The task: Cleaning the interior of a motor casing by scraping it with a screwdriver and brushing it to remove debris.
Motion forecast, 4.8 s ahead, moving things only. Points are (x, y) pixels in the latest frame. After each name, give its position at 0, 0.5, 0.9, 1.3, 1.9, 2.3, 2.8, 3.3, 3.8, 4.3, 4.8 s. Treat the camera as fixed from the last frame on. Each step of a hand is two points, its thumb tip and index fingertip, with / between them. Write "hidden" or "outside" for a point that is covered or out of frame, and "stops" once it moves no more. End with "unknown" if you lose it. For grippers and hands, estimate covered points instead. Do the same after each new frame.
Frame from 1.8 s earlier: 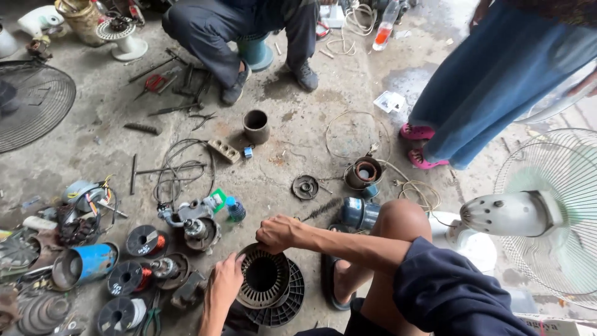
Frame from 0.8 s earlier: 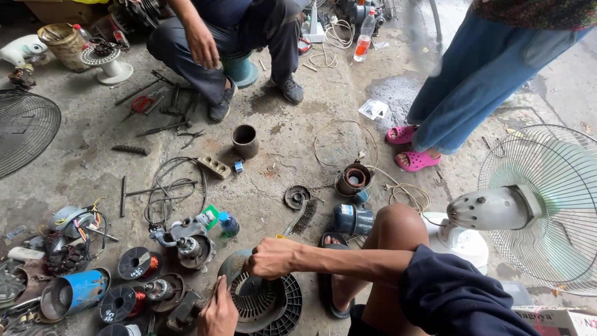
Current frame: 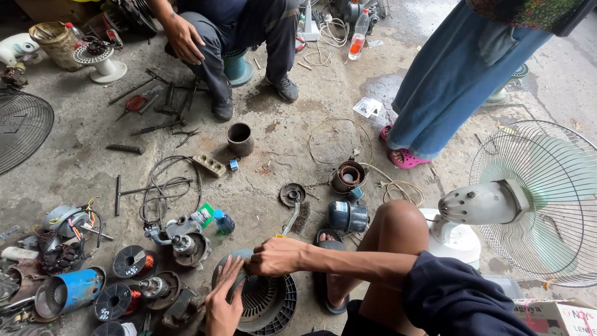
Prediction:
yellow-handled wire brush: (289, 226) (292, 226) (294, 226) (293, 240) (292, 278) (280, 284) (279, 289) (280, 291) (279, 290) (275, 283) (275, 282)
left hand: (243, 285)/(242, 263) (244, 278)/(243, 260) (244, 275)/(241, 259) (245, 275)/(241, 257) (251, 278)/(249, 262) (258, 285)/(257, 261) (260, 279)/(259, 260) (257, 282)/(258, 261) stops
right hand: (264, 260)/(270, 262) (259, 262)/(264, 257) (258, 265)/(257, 257) (253, 270)/(254, 254) (297, 248)/(296, 272) (266, 271)/(266, 278) (292, 295)/(297, 289) (288, 298)/(298, 300) (287, 293)/(302, 298) (278, 292)/(294, 292) (284, 292)/(288, 292)

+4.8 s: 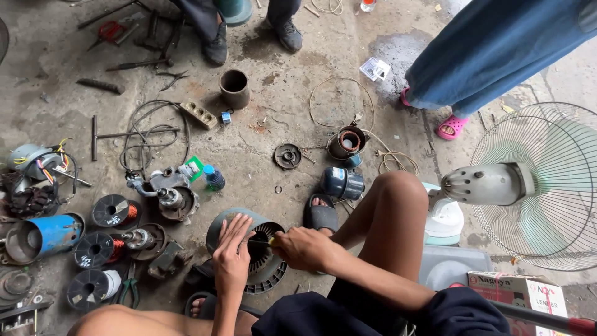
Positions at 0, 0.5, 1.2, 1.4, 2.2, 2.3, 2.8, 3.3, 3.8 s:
grey-blue cylindrical motor casing: (246, 244) (245, 241) (244, 243) (246, 243) (242, 268) (239, 265) (229, 253) (230, 249) (234, 250)
yellow-handled wire brush: (269, 242) (259, 240) (274, 253) (274, 248) (275, 266) (274, 265) (260, 252) (264, 257) (282, 265)
left hand: (248, 240)/(250, 221) (248, 233)/(251, 218) (239, 226)/(241, 214) (231, 223)/(236, 213) (230, 246)/(232, 235) (235, 246)/(235, 236) (246, 241)/(247, 229) (251, 240)/(249, 231) (247, 236)/(246, 227)
right hand: (278, 252)/(282, 251) (270, 249)/(276, 246) (292, 258)/(297, 252) (292, 251)/(298, 246) (287, 272)/(296, 260) (286, 274)/(296, 260) (269, 263)/(278, 253) (273, 267)/(281, 254) (285, 271)/(292, 254)

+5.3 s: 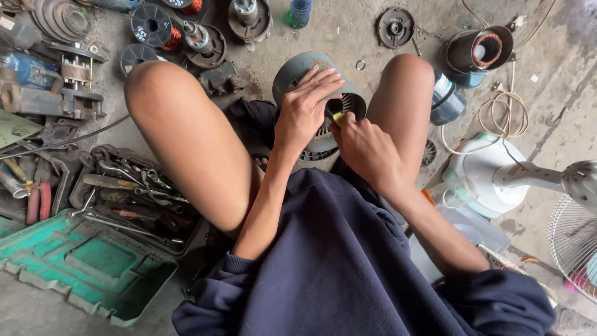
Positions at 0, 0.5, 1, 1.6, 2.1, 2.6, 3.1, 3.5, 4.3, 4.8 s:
grey-blue cylindrical motor casing: (317, 97) (316, 101) (314, 92) (315, 98) (307, 100) (316, 105) (322, 104) (323, 108) (317, 109) (314, 114)
yellow-handled wire brush: (337, 119) (338, 126) (346, 132) (341, 120) (337, 129) (345, 143) (335, 123) (336, 126) (341, 144) (348, 140)
left hand: (334, 93)/(344, 79) (339, 94)/(345, 83) (333, 99)/(342, 85) (333, 97)/(343, 82) (337, 95)/(338, 85) (337, 95)/(341, 86) (340, 95)/(345, 86) (332, 97)/(342, 83) (326, 104)/(335, 90) (331, 101)/(337, 90)
right hand: (338, 131)/(358, 130) (338, 140)/(356, 139) (339, 139)/(354, 140) (341, 134)/(357, 134) (338, 142)/(359, 133) (345, 151)/(363, 146) (340, 143)/(351, 136) (343, 140)/(351, 136) (348, 161)/(351, 161) (360, 162)/(369, 150)

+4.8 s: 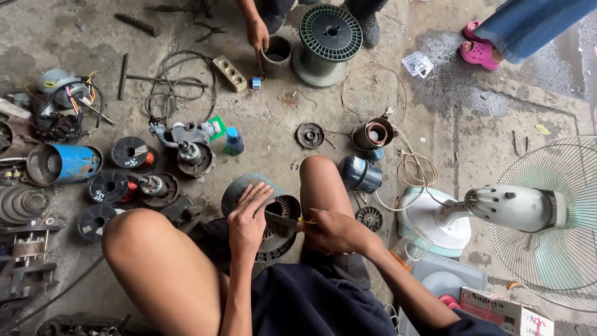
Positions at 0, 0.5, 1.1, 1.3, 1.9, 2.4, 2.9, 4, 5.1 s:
yellow-handled wire brush: (294, 223) (296, 224) (302, 231) (288, 220) (286, 216) (295, 225) (302, 215) (297, 223) (280, 221)
right hand: (307, 237)/(313, 226) (310, 241)/(315, 230) (313, 242)/(323, 235) (294, 229)/(306, 230) (299, 224)/(307, 223) (306, 240)/(309, 226) (317, 230)/(321, 215) (311, 236)/(310, 219) (292, 227)/(296, 214)

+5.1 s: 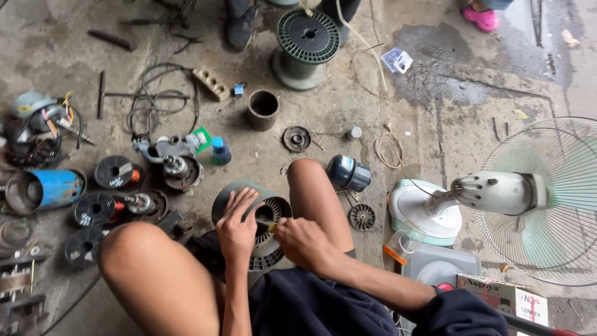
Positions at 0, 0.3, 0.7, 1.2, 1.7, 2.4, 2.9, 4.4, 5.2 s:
yellow-handled wire brush: (271, 227) (267, 219) (274, 219) (276, 229) (278, 235) (274, 225) (284, 229) (261, 214) (263, 215)
right hand: (284, 232)/(286, 219) (278, 222)/(283, 221) (285, 227)/(289, 225) (290, 243)/(291, 226) (291, 247)/(297, 240) (285, 237)/(290, 225) (294, 241)/(296, 232) (277, 226)/(280, 217) (279, 227)/(282, 223)

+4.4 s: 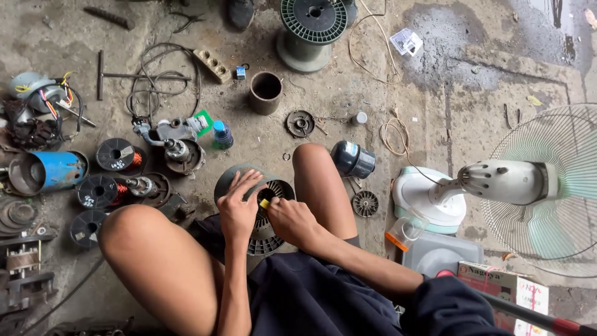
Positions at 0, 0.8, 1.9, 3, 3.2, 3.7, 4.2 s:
grey-blue cylindrical motor casing: (255, 202) (255, 200) (249, 193) (247, 190) (247, 189) (250, 200) (252, 202)
yellow-handled wire brush: (264, 203) (267, 204) (280, 201) (269, 192) (286, 202) (278, 204) (280, 201)
left hand: (269, 186)/(262, 179) (271, 184)/(264, 179) (264, 175)/(258, 167) (263, 175)/(260, 169) (262, 176)/(260, 170) (278, 182)/(272, 175) (283, 191)/(278, 182)
right hand: (280, 216)/(283, 207) (282, 216)/(285, 212) (285, 215)/(293, 201) (275, 199)/(280, 197) (287, 206)/(303, 202) (288, 213)/(295, 200) (283, 213)/(292, 211)

